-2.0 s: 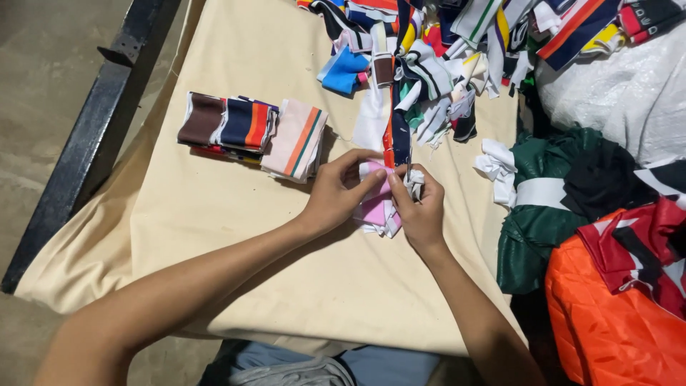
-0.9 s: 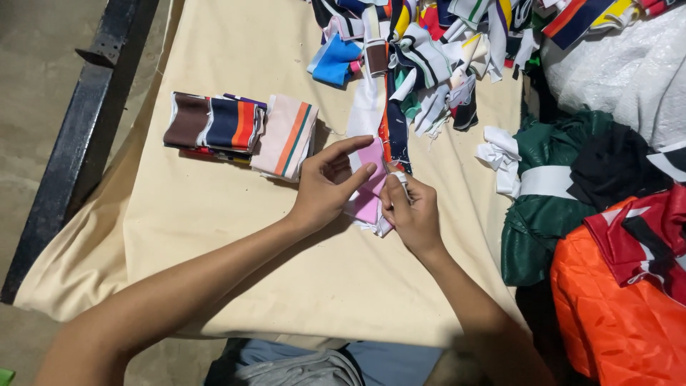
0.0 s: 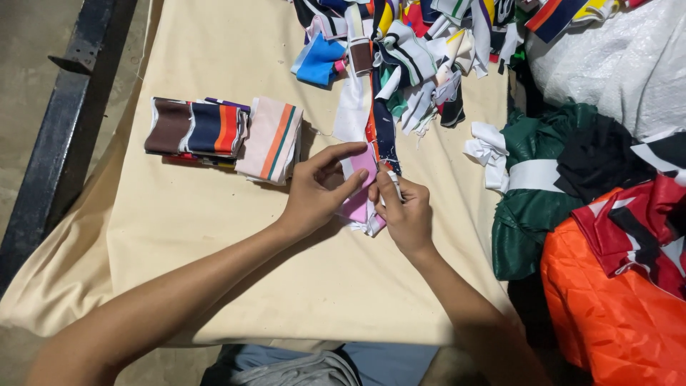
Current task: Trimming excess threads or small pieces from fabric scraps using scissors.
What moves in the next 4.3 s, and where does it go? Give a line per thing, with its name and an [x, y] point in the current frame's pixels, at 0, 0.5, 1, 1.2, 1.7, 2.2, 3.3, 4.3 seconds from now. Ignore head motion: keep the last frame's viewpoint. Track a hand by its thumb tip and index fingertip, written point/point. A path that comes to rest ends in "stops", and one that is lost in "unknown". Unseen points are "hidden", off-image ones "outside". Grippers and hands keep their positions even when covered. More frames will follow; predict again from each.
left hand: [364, 175]/[363, 148] [369, 174]/[366, 148] [369, 175]/[367, 147] [369, 176]/[366, 146] [373, 178]/[369, 146] [376, 180]/[372, 145] [377, 186]/[372, 146] [382, 191]/[377, 139]

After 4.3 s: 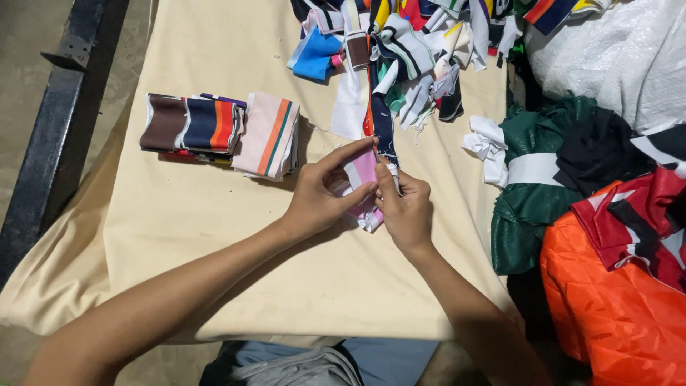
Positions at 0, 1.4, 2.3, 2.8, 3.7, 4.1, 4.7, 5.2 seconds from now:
pink and white fabric piece: [362, 174] [363, 175] [354, 164] stops
left hand: [380, 186]/[375, 134] [375, 184]/[377, 133] [362, 168]/[352, 120] stops
right hand: [375, 166]/[370, 195] [374, 168]/[377, 169] [376, 169]/[373, 199] stops

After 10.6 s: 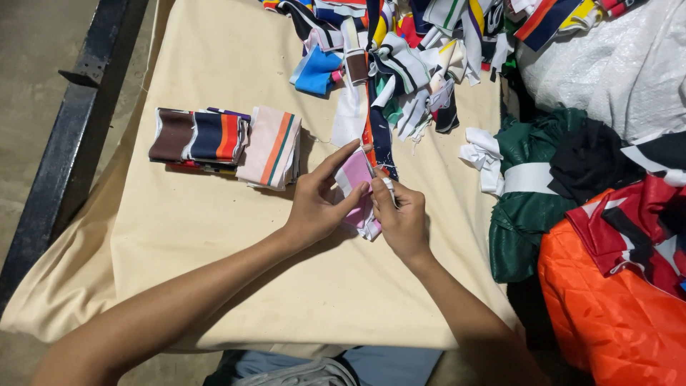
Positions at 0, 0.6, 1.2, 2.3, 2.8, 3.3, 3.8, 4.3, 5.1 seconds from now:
left hand: [367, 188]/[358, 139] [366, 187]/[358, 140] [366, 188]/[359, 139] [368, 191]/[361, 140] [370, 194]/[364, 143] [373, 194]/[366, 142] [372, 194]/[366, 140] [372, 196]/[367, 142] [374, 201]/[370, 145]
right hand: [375, 177]/[373, 212] [375, 177]/[374, 213] [374, 178]/[374, 211] [373, 175]/[374, 213] [374, 174]/[375, 211] [380, 175]/[367, 192] [379, 180]/[365, 182] [375, 176]/[368, 203] [379, 176]/[368, 199]

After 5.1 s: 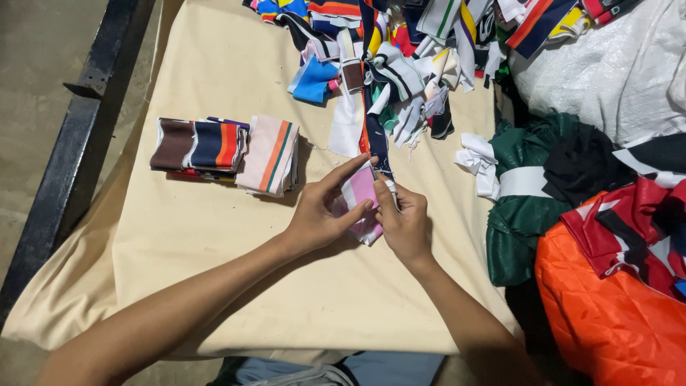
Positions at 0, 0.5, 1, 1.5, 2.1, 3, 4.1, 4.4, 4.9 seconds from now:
left hand: [373, 205]/[368, 151] [371, 203]/[365, 147] [373, 208]/[368, 149] [372, 208]/[370, 150] [373, 208]/[371, 150] [373, 210]/[369, 148] [366, 192]/[365, 146] [350, 183]/[352, 147] [360, 187]/[350, 141]
right hand: [377, 181]/[367, 204] [381, 183]/[369, 186] [381, 183]/[367, 190] [377, 181]/[372, 205] [379, 179]/[375, 206] [380, 178]/[380, 210] [369, 179]/[373, 186] [362, 189]/[365, 194] [374, 177]/[374, 182]

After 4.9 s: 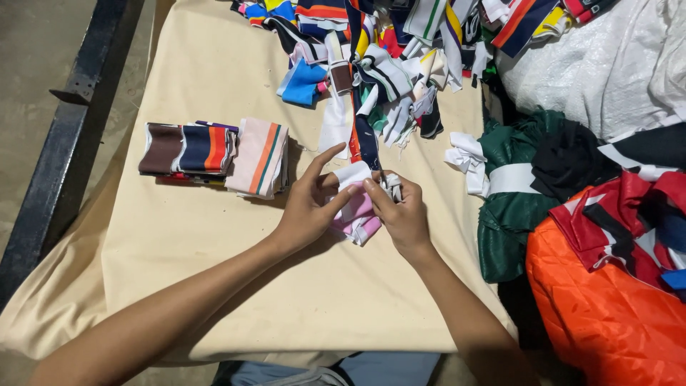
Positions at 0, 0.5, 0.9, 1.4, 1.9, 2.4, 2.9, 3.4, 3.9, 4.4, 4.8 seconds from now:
pink and white fabric piece: [354, 191] [360, 193] [362, 190] [360, 191] [346, 188] [344, 189] [345, 187] [360, 194] [366, 207] [356, 204] [355, 200]
thread snips with white wrapped handle: [391, 184] [399, 177] [405, 173] [402, 173] [388, 183] [375, 194] [381, 192] [398, 180] stops
left hand: [352, 191]/[342, 146] [364, 207]/[352, 151] [356, 195]/[367, 182] [364, 205]/[370, 196] [357, 195]/[350, 148] [352, 185]/[346, 144] [341, 184]/[321, 138] [350, 184]/[338, 200] [351, 188]/[369, 184] [361, 210]/[361, 177] [360, 195]/[363, 186]
right hand: [366, 182]/[366, 187] [376, 169]/[376, 178] [380, 166]/[382, 174] [379, 169]/[380, 171] [367, 182]/[364, 180] [354, 201]/[359, 202] [363, 199]/[365, 200] [374, 177]/[373, 179] [372, 188]/[371, 192] [366, 183]/[364, 183] [368, 184]/[369, 181]

